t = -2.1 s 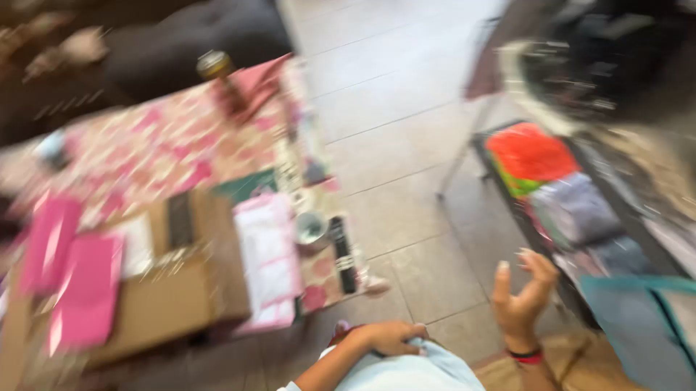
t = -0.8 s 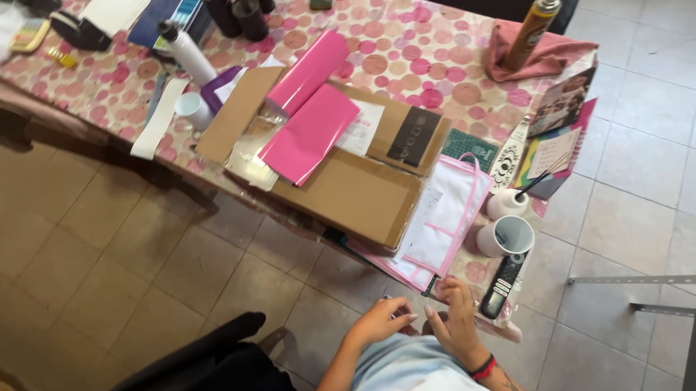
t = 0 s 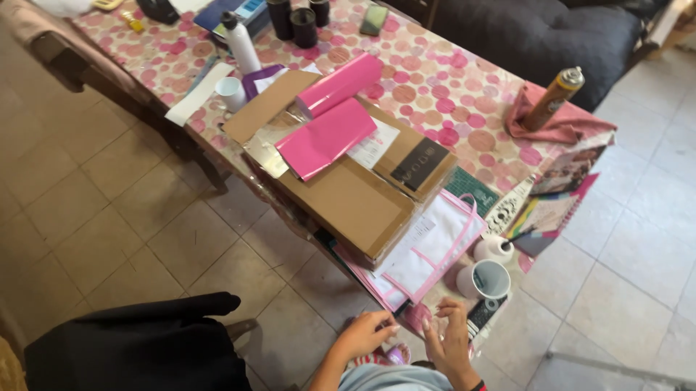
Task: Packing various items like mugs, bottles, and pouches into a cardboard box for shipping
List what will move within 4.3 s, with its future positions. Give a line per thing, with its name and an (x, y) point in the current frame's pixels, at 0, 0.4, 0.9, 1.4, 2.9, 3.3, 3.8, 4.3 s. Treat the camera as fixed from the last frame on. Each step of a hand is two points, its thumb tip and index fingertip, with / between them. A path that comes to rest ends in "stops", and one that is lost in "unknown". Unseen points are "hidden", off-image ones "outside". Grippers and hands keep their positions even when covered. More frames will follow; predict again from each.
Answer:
pink vinyl roll: (339, 85) (339, 85) (339, 85) (339, 85) (359, 122) hidden hidden hidden
wide curled pink vinyl sheet: (326, 138) (326, 138) (326, 138) (326, 138) (364, 173) (370, 174) (524, 122) (485, 154)
left hand: (398, 329)/(393, 334) (334, 300)/(330, 306) (245, 208)/(244, 216) (269, 141)/(272, 141) (323, 100)/(340, 79) (319, 145)/(351, 124) (322, 154)/(330, 141) (296, 150)/(302, 134)
right hand: (427, 321)/(438, 317) (371, 294)/(377, 292) (278, 249)/(283, 245) (335, 166)/(357, 161) (361, 153)/(370, 152) (374, 144)/(388, 145) (510, 87)/(551, 100) (474, 130)/(519, 126)

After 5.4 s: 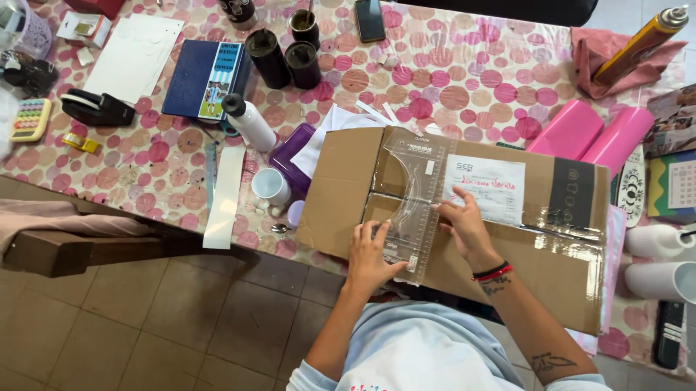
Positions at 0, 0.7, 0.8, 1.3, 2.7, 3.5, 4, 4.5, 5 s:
clear plastic ruler templates: (411, 206) (435, 197) (445, 192) (492, 155) (490, 75) (473, 82) hidden hidden hidden
cardboard box: (473, 223) (473, 223) (473, 223) (473, 223) (473, 223) (473, 223) (473, 223) (459, 211) (462, 222)
left hand: (404, 269)/(389, 224) (356, 215)/(357, 195) (365, 220)/(371, 207) (396, 247)/(398, 214) (398, 250)/(399, 214) (387, 241)/(384, 211) (355, 236)/(353, 216) (358, 250)/(351, 229) (332, 276)/(328, 260)
right hand: (434, 208)/(456, 189) (443, 191)/(444, 175) (455, 181)/(448, 166) (506, 130)/(519, 135) (496, 94)/(506, 82) (456, 150)/(458, 147) (453, 222)/(469, 218) (554, 242)/(592, 238) (637, 268)/(626, 265)

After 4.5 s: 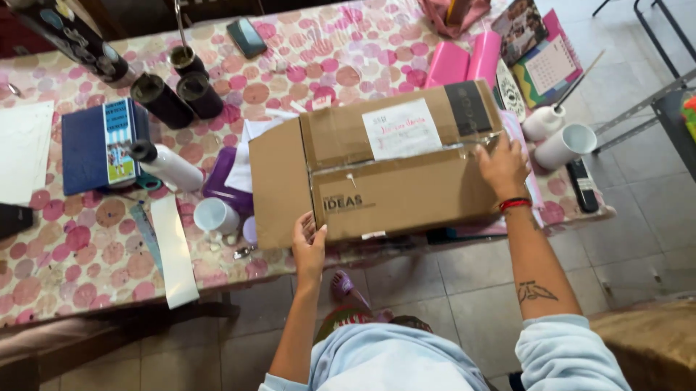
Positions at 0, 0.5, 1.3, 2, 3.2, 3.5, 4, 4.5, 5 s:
cardboard box: (397, 163) (403, 168) (413, 197) (414, 173) (391, 153) (389, 165) (385, 167) (394, 168) (399, 163)
white paper note with red writing: hidden hidden (423, 177) (423, 177) (351, 11) (355, 51) (353, 52) (357, 75) (348, 83)
left hand: (326, 228)/(312, 214) (313, 260)/(303, 248) (365, 298)/(366, 239) (353, 255)/(353, 242) (341, 244)/(351, 232) (340, 242)/(348, 229) (342, 232)/(344, 233) (342, 243)/(352, 228) (349, 249)/(355, 233)
right hand: (477, 148)/(501, 132) (539, 136)/(532, 138) (510, 276)/(503, 212) (462, 232)/(482, 195) (372, 49)/(368, 46) (381, 70)/(382, 73) (382, 73)/(382, 74) (382, 78)/(388, 83) (382, 74)/(382, 62)

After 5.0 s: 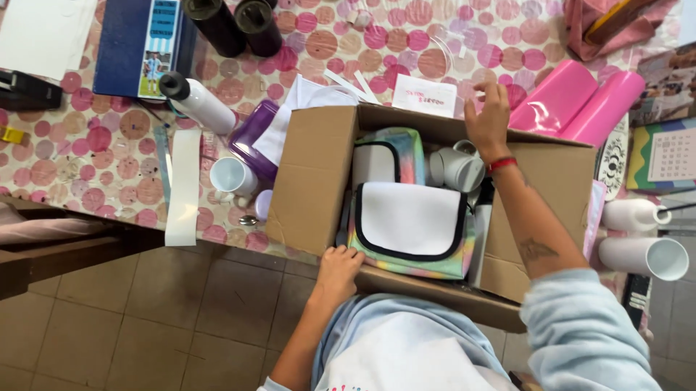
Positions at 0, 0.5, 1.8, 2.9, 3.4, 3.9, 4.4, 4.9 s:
rainbow pouch with white flap: (411, 228) (409, 229) (363, 200) (289, 243) (337, 187) (338, 141) (361, 156) (400, 183)
rainbow pouch with white flap: (388, 157) (388, 157) (388, 157) (412, 190) (528, 147) (406, 179) (412, 200) (430, 227)
left hand: (349, 276)/(361, 264) (379, 285)/(364, 262) (347, 219)/(342, 201) (296, 222)/(306, 206) (324, 206)/(313, 189) (309, 196)/(352, 177) (387, 234)/(373, 218) (383, 236)/(388, 214)
right hand: (470, 101)/(477, 88) (454, 216)/(465, 194) (403, 227)/(413, 196) (418, 210)/(440, 179) (491, 198)/(521, 190) (405, 196)/(424, 199) (427, 218)/(478, 189) (443, 233)/(454, 209)

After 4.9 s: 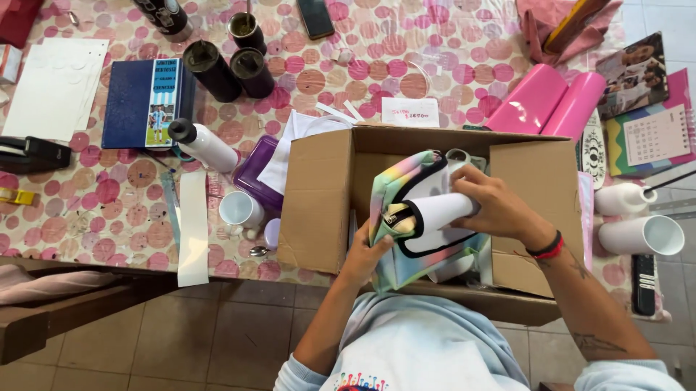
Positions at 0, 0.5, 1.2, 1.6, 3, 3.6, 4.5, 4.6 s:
rainbow pouch with white flap: (400, 190) (400, 208) (393, 155) (414, 139) hidden hidden hidden hidden
rainbow pouch with white flap: (435, 226) (516, 180) (409, 223) (406, 216) (453, 82) stops
white mug: (460, 165) (460, 165) (460, 165) (460, 165) (460, 165) (448, 171) (362, 202) (352, 193)
left hand: (393, 235)/(395, 215) (371, 207)/(377, 212) (407, 222)/(375, 188) (390, 212)/(365, 188) (369, 207)/(361, 192) (376, 228)/(366, 207) (352, 200)/(338, 175) (343, 192)/(333, 170)
right hand: (448, 226)/(454, 202) (527, 180)/(527, 177) (423, 199)/(431, 191) (425, 214)/(433, 167) (449, 157)/(450, 134) (436, 184)/(450, 159) (407, 181)/(425, 157) (400, 181)/(427, 160)

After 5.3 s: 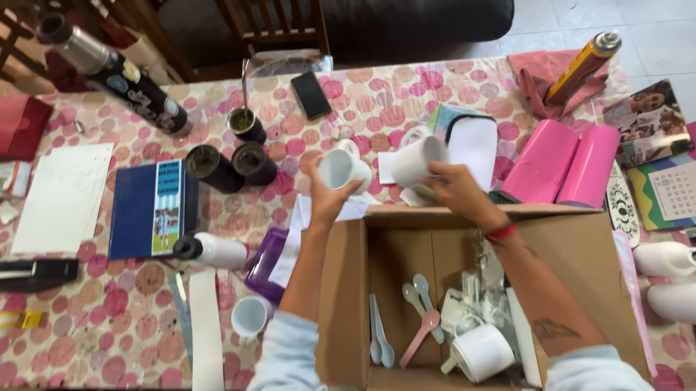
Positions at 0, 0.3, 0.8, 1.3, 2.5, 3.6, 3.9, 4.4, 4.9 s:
white mug: (344, 171) (365, 168) (365, 181) (364, 187) stops
white mug: (418, 160) (400, 168) (399, 181) stops
pink plastic spoon: (420, 337) (420, 337) (420, 337) (420, 337) (391, 306) (362, 306) (356, 309) (364, 319) (378, 310)
pale green and blue plastic spoons: (420, 299) (420, 299) (420, 299) (420, 299) hidden (406, 315) (394, 307) (411, 286) (392, 315)
left hand: (361, 180)/(322, 154) (378, 185)/(355, 155) (377, 197)/(351, 163) (367, 217)/(351, 226) (376, 314)/(397, 309) (364, 309)/(360, 299) (357, 313)/(351, 302) (350, 317)/(363, 307) (358, 306)/(376, 294)
right hand: (422, 183)/(431, 184) (403, 185)/(401, 185) (402, 195)/(399, 187) (489, 264)/(485, 256) (400, 341)/(397, 335) (408, 329)/(414, 319) (403, 319)/(407, 309) (410, 297)/(413, 288) (383, 327)/(388, 307)

